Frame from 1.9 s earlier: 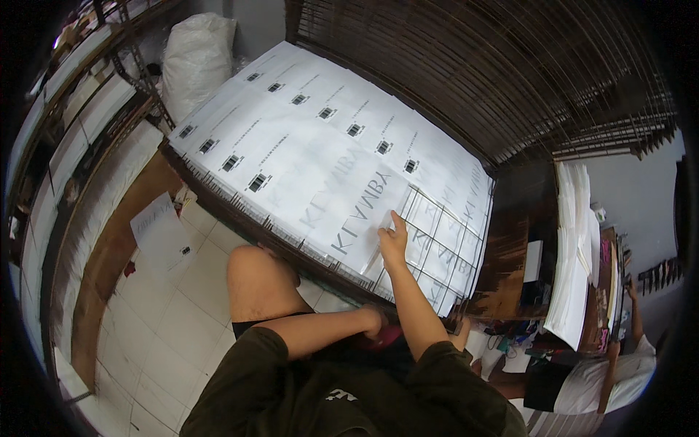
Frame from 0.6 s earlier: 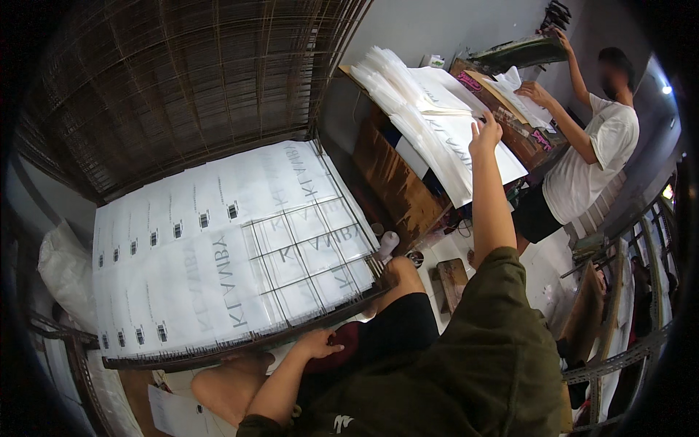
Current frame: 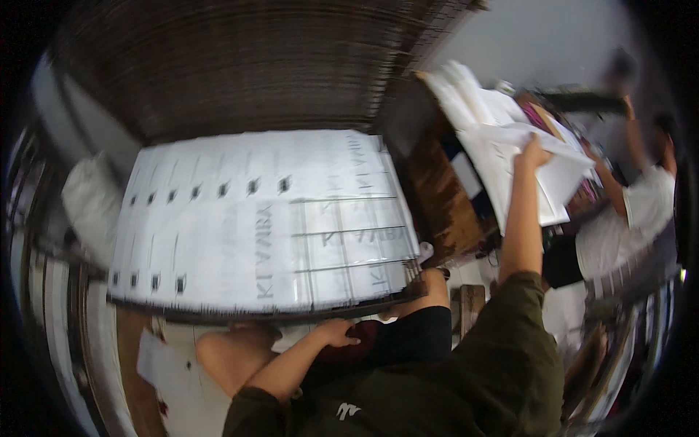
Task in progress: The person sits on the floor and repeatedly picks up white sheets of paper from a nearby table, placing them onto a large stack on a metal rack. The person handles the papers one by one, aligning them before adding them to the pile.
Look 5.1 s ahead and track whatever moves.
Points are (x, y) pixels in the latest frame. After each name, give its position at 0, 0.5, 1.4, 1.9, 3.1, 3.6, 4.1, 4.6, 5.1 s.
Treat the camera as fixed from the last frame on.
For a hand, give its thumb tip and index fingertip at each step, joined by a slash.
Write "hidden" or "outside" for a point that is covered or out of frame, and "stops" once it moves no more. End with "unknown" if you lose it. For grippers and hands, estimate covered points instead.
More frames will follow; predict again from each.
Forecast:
white KLAMBY printed sheet: (541, 162) (426, 135) (257, 225) (270, 254) (280, 256) (268, 252) stops
right hand: (531, 132)/(549, 137) (479, 33)/(470, 24) (342, 217)/(337, 184) (333, 248)/(331, 220) (335, 250)/(336, 228) (361, 249)/(365, 234) (396, 270)/(408, 253) stops

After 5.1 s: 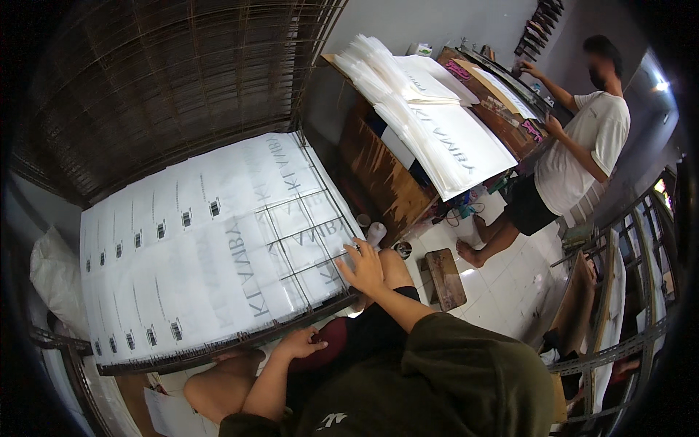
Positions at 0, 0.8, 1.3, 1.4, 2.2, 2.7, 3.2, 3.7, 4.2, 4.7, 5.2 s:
white KLAMBY printed sheet: (506, 92) (506, 92) (506, 92) (506, 92) (283, 160) (213, 258) (252, 265) stops
right hand: (341, 261)/(348, 247) (342, 271)/(343, 255) (494, 102)/(492, 116) (486, 104)/(481, 110) (315, 2)/outside (295, 131)/(256, 76) (319, 246)/(307, 221) (316, 251)/(305, 222) (316, 251)/(308, 225) (314, 249)/(309, 227) (309, 245)/(306, 225)

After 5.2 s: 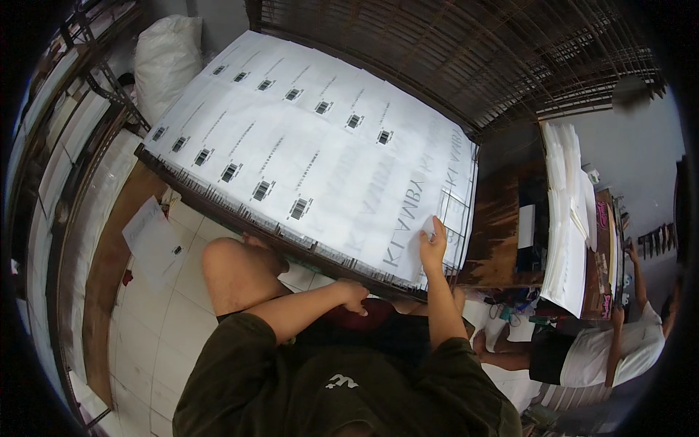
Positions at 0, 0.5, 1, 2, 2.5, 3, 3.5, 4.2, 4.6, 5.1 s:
white KLAMBY printed sheet: hidden hidden hidden (600, 257) (553, 210) (434, 198) (399, 220) stops
right hand: (423, 233)/(434, 217) (423, 233)/(433, 217) (420, 232)/(432, 216) (598, 234)/(608, 241) (607, 141)/(601, 112) (551, 215)/(550, 169) (457, 253)/(461, 227) (454, 251)/(458, 227) (450, 250)/(455, 232) (463, 258)/(471, 241)

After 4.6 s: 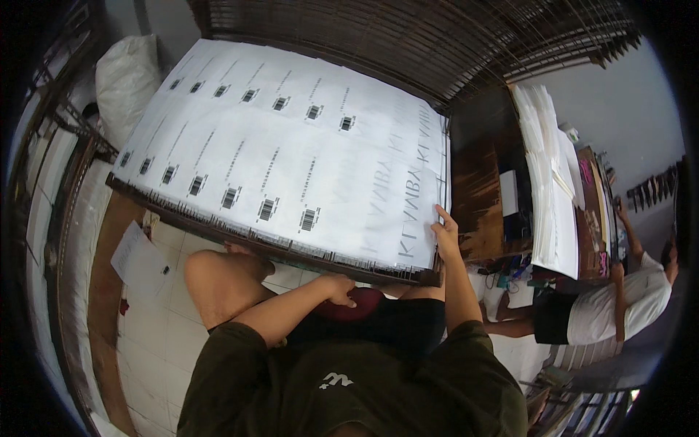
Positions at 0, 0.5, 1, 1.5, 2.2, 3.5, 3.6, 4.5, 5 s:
white KLAMBY printed sheet: (374, 204) (380, 204) (399, 219) stops
white KLAMBY printed sheet: hidden hidden hidden (629, 254) (629, 254) (462, 126) (460, 115) (424, 149) (423, 149)
left hand: (354, 308)/(350, 290) (351, 306)/(345, 288) (341, 312)/(339, 287) (335, 308)/(333, 281) (332, 308)/(328, 283) (418, 42)/(411, 40) (426, 36)/(417, 31) (371, 173)/(366, 161) (372, 175)/(367, 165)
right hand: (433, 228)/(435, 209) (447, 235)/(453, 217) (444, 254)/(455, 245) (578, 250)/(582, 245) (611, 271)/(591, 246) (542, 125)/(535, 122) (536, 117)/(530, 114) (444, 202)/(452, 188) (444, 201)/(447, 191)

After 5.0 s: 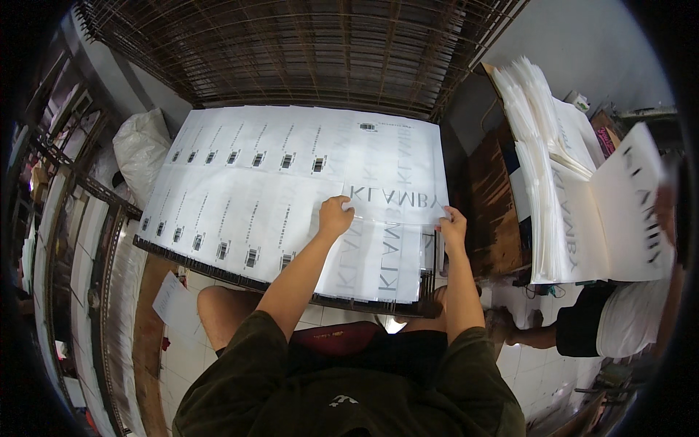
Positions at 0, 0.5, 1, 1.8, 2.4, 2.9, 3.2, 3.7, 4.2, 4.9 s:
left hand: (353, 209)/(348, 199) (350, 210)/(344, 201) (355, 249)/(356, 234) (277, 273)/(290, 253) (357, 367)/(353, 354) (366, 354)/(350, 343) stops
right hand: (442, 219)/(445, 207) (442, 222)/(444, 210) (445, 222)/(450, 210) (441, 325)/(450, 312) (416, 359)/(419, 337) stops

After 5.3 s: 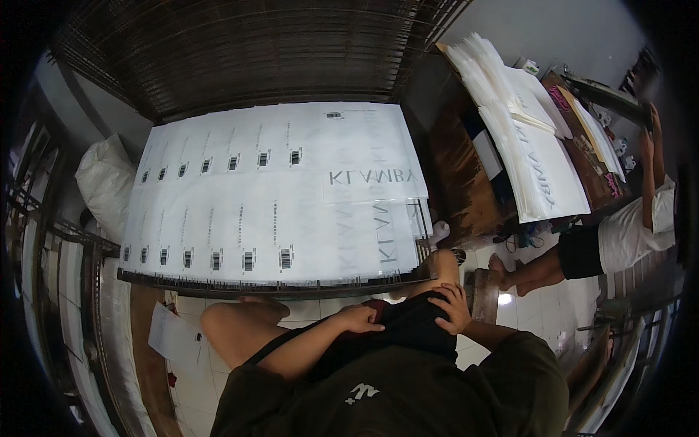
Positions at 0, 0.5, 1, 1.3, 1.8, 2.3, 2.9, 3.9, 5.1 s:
white KLAMBY printed sheet: (600, 140) (600, 140) (600, 140) (600, 140) (600, 140) (600, 140) (600, 140) (600, 140) (519, 186)
left hand: (384, 330)/(368, 324) (383, 330)/(367, 324) (383, 328)/(367, 323) (377, 331)/(363, 326) (373, 349)/(366, 333) (361, 331)/(347, 332) (361, 328)/(348, 332) (360, 328)/(349, 330) (394, 242)/(423, 244)

